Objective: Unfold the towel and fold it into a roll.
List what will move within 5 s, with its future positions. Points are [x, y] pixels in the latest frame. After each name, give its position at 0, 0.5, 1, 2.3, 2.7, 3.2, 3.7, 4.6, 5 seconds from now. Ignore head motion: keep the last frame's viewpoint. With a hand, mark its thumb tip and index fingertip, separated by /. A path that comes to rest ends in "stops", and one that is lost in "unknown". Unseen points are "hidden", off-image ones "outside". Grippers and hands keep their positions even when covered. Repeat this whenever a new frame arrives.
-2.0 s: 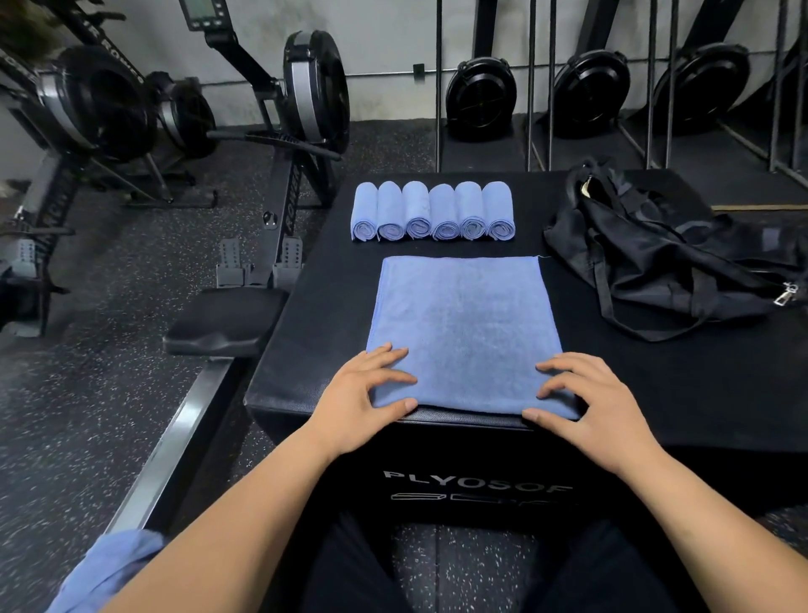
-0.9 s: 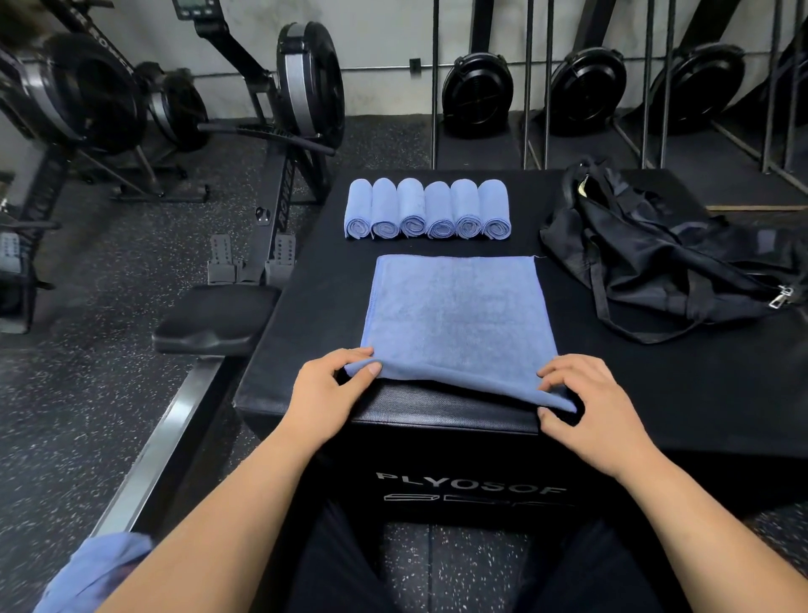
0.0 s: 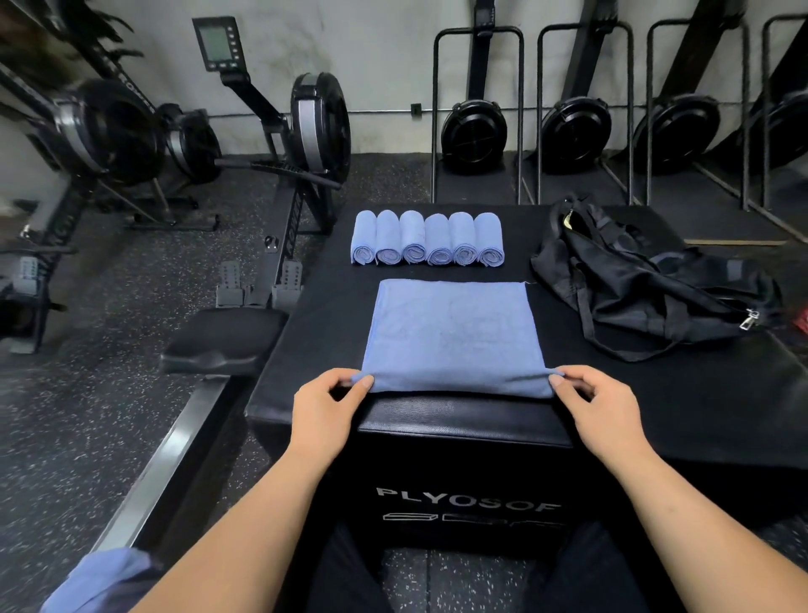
light blue towel: [454, 339] [456, 374] [459, 355] [460, 341] [456, 341] [453, 343] [471, 333] [452, 339] [455, 341]
left hand: [368, 381]/[367, 380] [354, 396]/[354, 389] [356, 335]/[365, 328] [394, 328]/[391, 306] [441, 340]/[424, 307] [413, 343]/[399, 312] [394, 343]/[391, 324] [418, 356]/[415, 323] [429, 375]/[433, 340]
right hand: [554, 380]/[553, 374] [572, 411]/[571, 409] [563, 341]/[549, 336] [529, 328]/[539, 309] [473, 338]/[478, 309] [473, 345]/[485, 316] [471, 342]/[490, 325] [447, 349]/[455, 322] [453, 352]/[458, 328]

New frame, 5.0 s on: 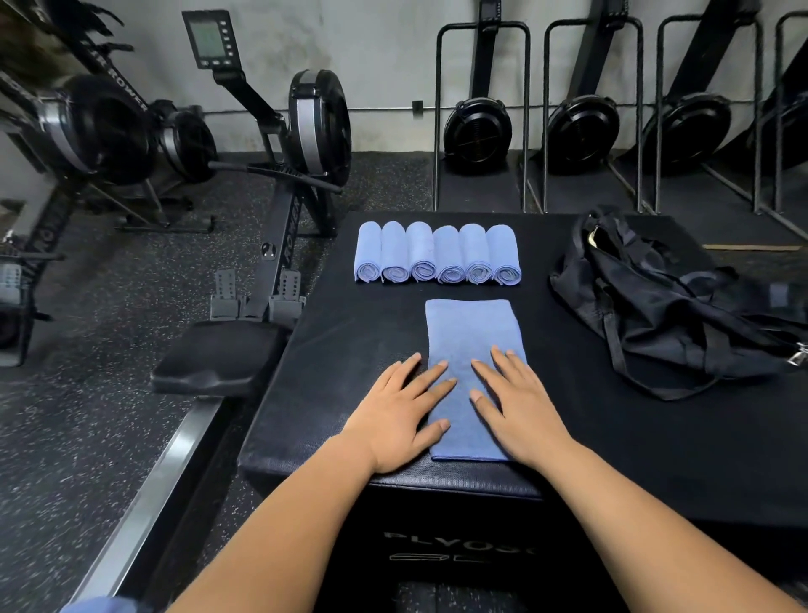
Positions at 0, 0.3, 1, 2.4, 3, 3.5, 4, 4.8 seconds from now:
left hand: [446, 419]/[448, 375] [447, 421]/[459, 389] [454, 449]/[450, 430] [438, 422]/[430, 426] [432, 422]/[437, 420] [433, 435]/[433, 413] [431, 412]/[429, 419] [435, 429]/[430, 403]
right hand: [473, 393]/[476, 360] [505, 433]/[497, 384] [519, 453]/[518, 437] [537, 426]/[547, 432] [534, 430]/[537, 424] [526, 446]/[531, 419] [535, 420]/[542, 428] [535, 436]/[536, 404]

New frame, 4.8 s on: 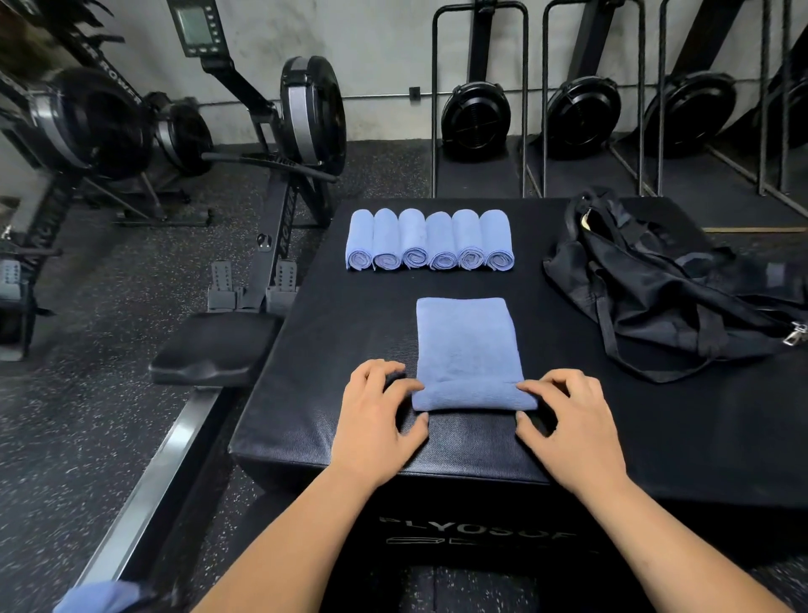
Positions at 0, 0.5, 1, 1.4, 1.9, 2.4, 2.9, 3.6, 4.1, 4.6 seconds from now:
light blue towel: [470, 359] [470, 371] [471, 371] [469, 367] [470, 365] [471, 384] [470, 377] [471, 385] [451, 382] [399, 354]
left hand: [424, 414]/[419, 388] [418, 404]/[415, 405] [418, 396]/[411, 383] [420, 394]/[421, 380] [424, 400]/[419, 378] [421, 396]/[412, 386] [428, 408]/[420, 374] [420, 372]/[410, 361] [427, 372]/[411, 348] [406, 358]/[368, 326]
right hand: [524, 419]/[525, 388] [528, 412]/[529, 404] [526, 406]/[533, 386] [529, 400]/[525, 385] [525, 407]/[523, 378] [524, 405]/[529, 395] [512, 413]/[524, 377] [512, 371]/[512, 353] [490, 386]/[473, 361] [413, 376]/[432, 342]

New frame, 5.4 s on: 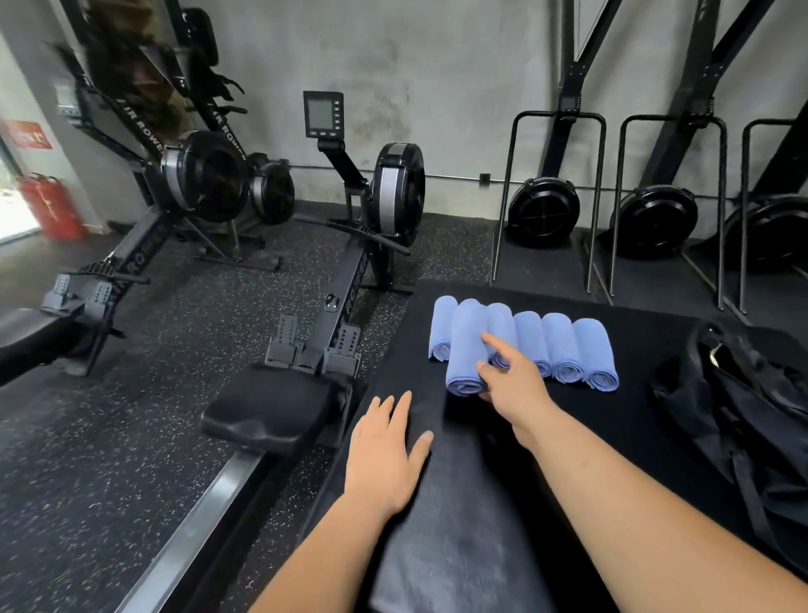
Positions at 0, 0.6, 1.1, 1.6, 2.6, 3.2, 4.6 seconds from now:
light blue towel: [468, 348] [457, 312] stops
left hand: [428, 431]/[402, 389] [434, 433]/[408, 391] [434, 434]/[408, 393] [421, 431]/[400, 395] outside outside outside
right hand: [477, 362]/[478, 331] [474, 316]/[465, 301] [455, 321]/[466, 311] [442, 345]/[457, 318] outside outside outside

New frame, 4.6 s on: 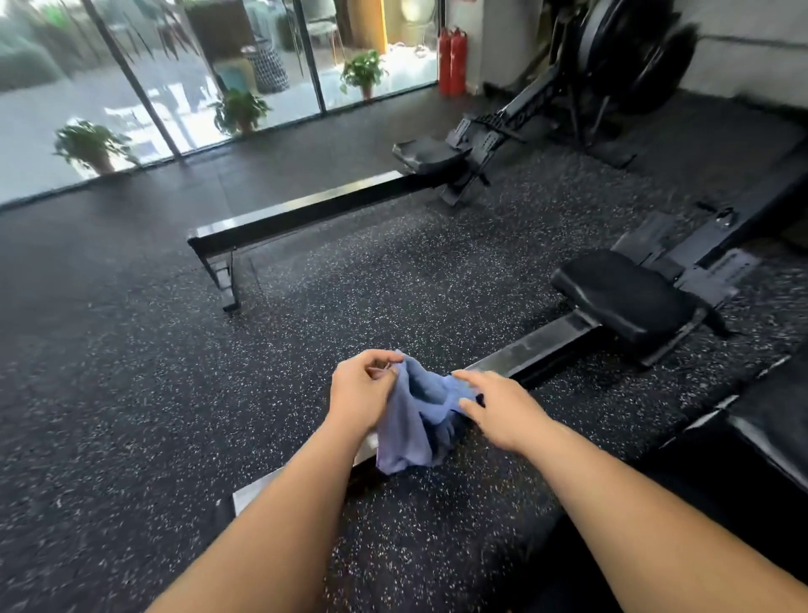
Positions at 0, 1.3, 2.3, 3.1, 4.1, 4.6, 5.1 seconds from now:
light blue towel with logo: [417, 412] outside outside outside outside outside outside
left hand: [395, 370]/[402, 360] outside outside outside outside outside outside

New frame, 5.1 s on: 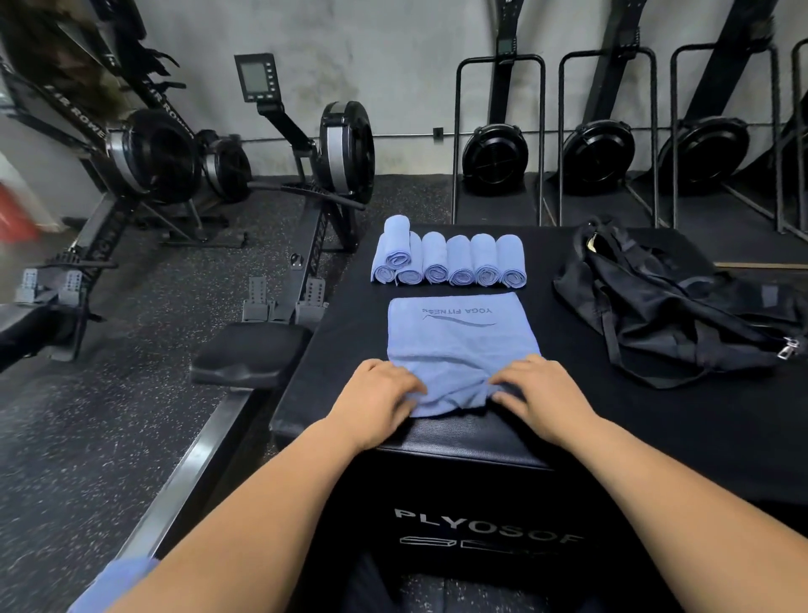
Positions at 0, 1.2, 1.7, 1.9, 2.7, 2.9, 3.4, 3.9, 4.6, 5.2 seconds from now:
light blue towel with logo: [458, 354] [470, 360] [470, 373] [467, 374] [475, 375] [475, 373] [481, 375] [476, 384] [481, 377] [490, 332]
left hand: [416, 404]/[422, 393] [430, 424]/[427, 402] [396, 389]/[398, 369] [395, 393]/[398, 376] [391, 364]/[394, 367] [393, 349]/[393, 352] [406, 315]/[405, 319] [406, 321]/[404, 319] [404, 323]/[404, 325] [396, 271]/[395, 272]
right hand: [491, 395]/[493, 387] [507, 410]/[503, 392] [545, 390]/[546, 386] [529, 404]/[506, 386] [538, 366]/[544, 374] [547, 351]/[545, 353] [553, 314]/[547, 317] [530, 315]/[534, 315] [536, 321]/[536, 316] [582, 255]/[580, 258]

